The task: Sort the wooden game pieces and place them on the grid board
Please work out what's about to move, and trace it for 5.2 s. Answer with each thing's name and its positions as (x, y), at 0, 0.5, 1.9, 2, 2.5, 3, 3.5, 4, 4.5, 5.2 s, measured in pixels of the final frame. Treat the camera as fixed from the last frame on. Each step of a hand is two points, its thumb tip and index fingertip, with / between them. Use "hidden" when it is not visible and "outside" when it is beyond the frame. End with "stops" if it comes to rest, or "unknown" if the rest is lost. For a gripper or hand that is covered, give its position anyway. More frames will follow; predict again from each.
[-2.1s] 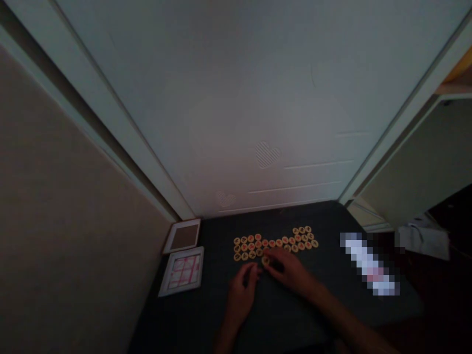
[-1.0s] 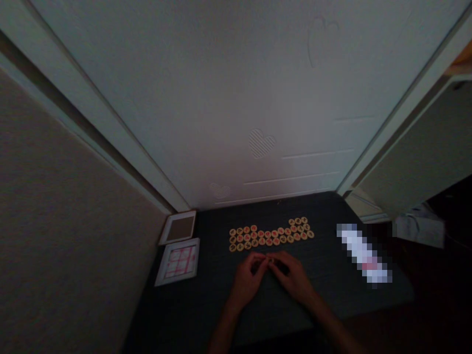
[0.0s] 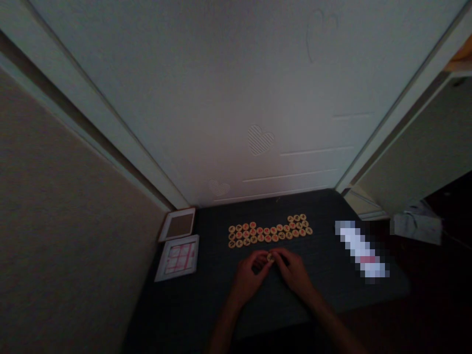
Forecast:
round wooden game piece: (271, 258) (271, 259) (283, 216) (282, 216) (283, 219) stops
left hand: (272, 263)/(271, 257) (272, 266)/(272, 257) (284, 216)/(284, 211) (284, 217)/(284, 214) (282, 217)/(283, 217) (283, 218)/(284, 218) (280, 219)/(284, 217) (282, 219)/(288, 217) (275, 213)/(279, 214) (275, 219)/(279, 218)
right hand: (274, 256)/(269, 254) (274, 255)/(269, 254) (298, 247)/(293, 247) (298, 247)/(293, 247) (298, 247)/(293, 248) (293, 250)/(288, 246) (292, 251)/(287, 247) (291, 252)/(286, 248) (291, 251)/(285, 248) (287, 256)/(280, 254)

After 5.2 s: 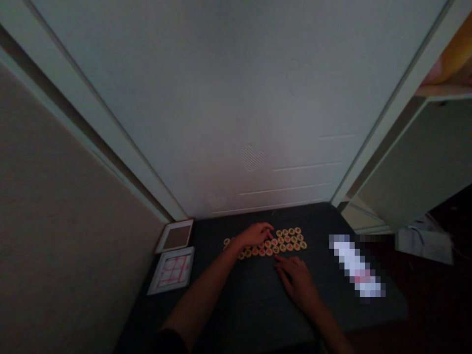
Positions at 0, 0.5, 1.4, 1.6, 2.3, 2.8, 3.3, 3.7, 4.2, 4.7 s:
white box tray with red grid sheet: (172, 270) (172, 270) (172, 270) (172, 270) (175, 269) (178, 284) (244, 305) (257, 302) (263, 297) (263, 293)
left hand: (270, 232)/(274, 232) (270, 232)/(274, 233) (248, 224)/(252, 224) (225, 231)/(230, 230) (184, 261)/(185, 250) (202, 286)/(198, 268) (268, 323)/(262, 292) (233, 302)/(233, 283) (252, 307)/(253, 283) (251, 295)/(253, 281)
right hand: (280, 271)/(274, 269) (275, 272)/(267, 269) (272, 270)/(265, 265) (274, 267)/(267, 263) (276, 273)/(272, 269) (276, 273)/(272, 269) (277, 271)/(273, 267) (277, 285)/(273, 277) (278, 297)/(274, 284) (278, 293)/(272, 284)

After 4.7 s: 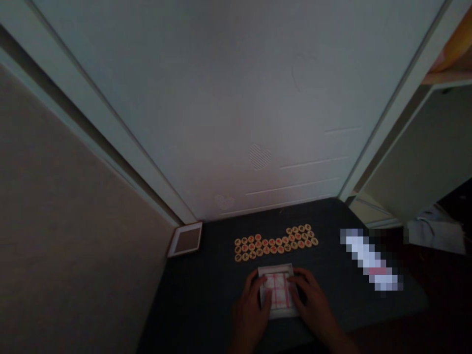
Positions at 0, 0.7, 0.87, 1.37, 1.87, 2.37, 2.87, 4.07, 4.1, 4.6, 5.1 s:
printed cardboard box lid: (185, 240) (185, 240) (185, 240) (185, 240) (185, 240) (185, 240) (185, 239) (306, 289) (303, 292) (294, 282) (289, 234)
left hand: (266, 293)/(267, 279) (265, 300)/(264, 284) (266, 304)/(264, 287) (266, 303)/(263, 289) (267, 304)/(265, 289) (273, 264)/(277, 265) (212, 247)/(209, 240) (276, 303)/(274, 291) (274, 302)/(270, 289) (264, 293)/(271, 285) (253, 270)/(248, 255)

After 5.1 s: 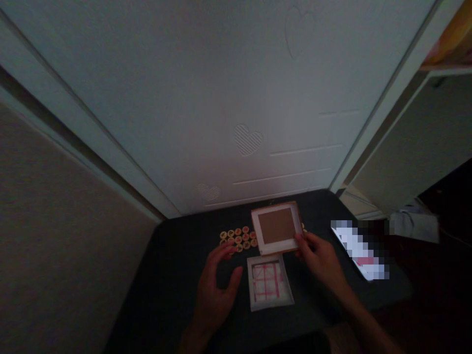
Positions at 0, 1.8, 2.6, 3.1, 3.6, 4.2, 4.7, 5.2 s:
printed cardboard box lid: (278, 227) hidden (303, 200) (309, 202) stops
left hand: (236, 268)/(231, 251) (256, 310)/(257, 290) (255, 307)/(256, 289) (254, 306)/(256, 288) (255, 312)/(256, 290) (248, 293)/(253, 286) (252, 290)/(257, 285) (246, 283)/(251, 281)

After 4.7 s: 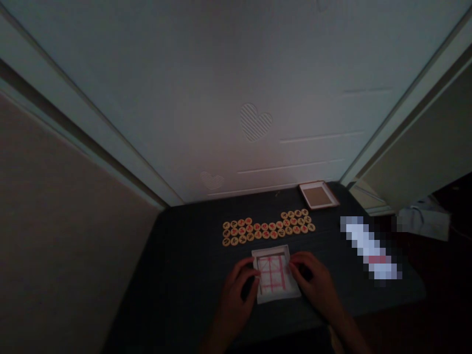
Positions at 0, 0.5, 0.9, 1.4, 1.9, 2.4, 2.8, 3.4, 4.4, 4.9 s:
round wooden game piece: (226, 242) (226, 242) (226, 242) (226, 242) (226, 242) (226, 242) (226, 242) (226, 242) (227, 253) (256, 264)
left hand: (255, 281)/(260, 277) (249, 274)/(254, 272) (217, 238)/(220, 232) (234, 248)/(237, 239) (252, 276)/(255, 265) (254, 280)/(257, 267) (254, 279)/(257, 267) (255, 280)/(258, 267) (228, 259)/(229, 254) (259, 269)/(257, 262)

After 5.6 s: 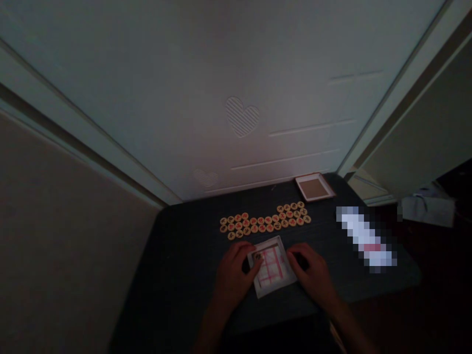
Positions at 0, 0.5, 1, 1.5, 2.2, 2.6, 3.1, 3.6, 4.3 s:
left hand: (258, 261)/(256, 252) (250, 272)/(249, 254) (249, 271)/(250, 253) (249, 271)/(250, 253) (249, 270)/(250, 252) (249, 270)/(250, 252) (249, 270)/(253, 254) (244, 271)/(255, 256) (243, 268)/(249, 250)
right hand: (291, 256)/(287, 256) (260, 265)/(258, 261) (256, 263)/(250, 259) (257, 261)/(251, 258) (258, 262)/(252, 258) (264, 263)/(256, 260) (263, 264)/(255, 261) (263, 264)/(254, 260) (291, 234)/(288, 228)

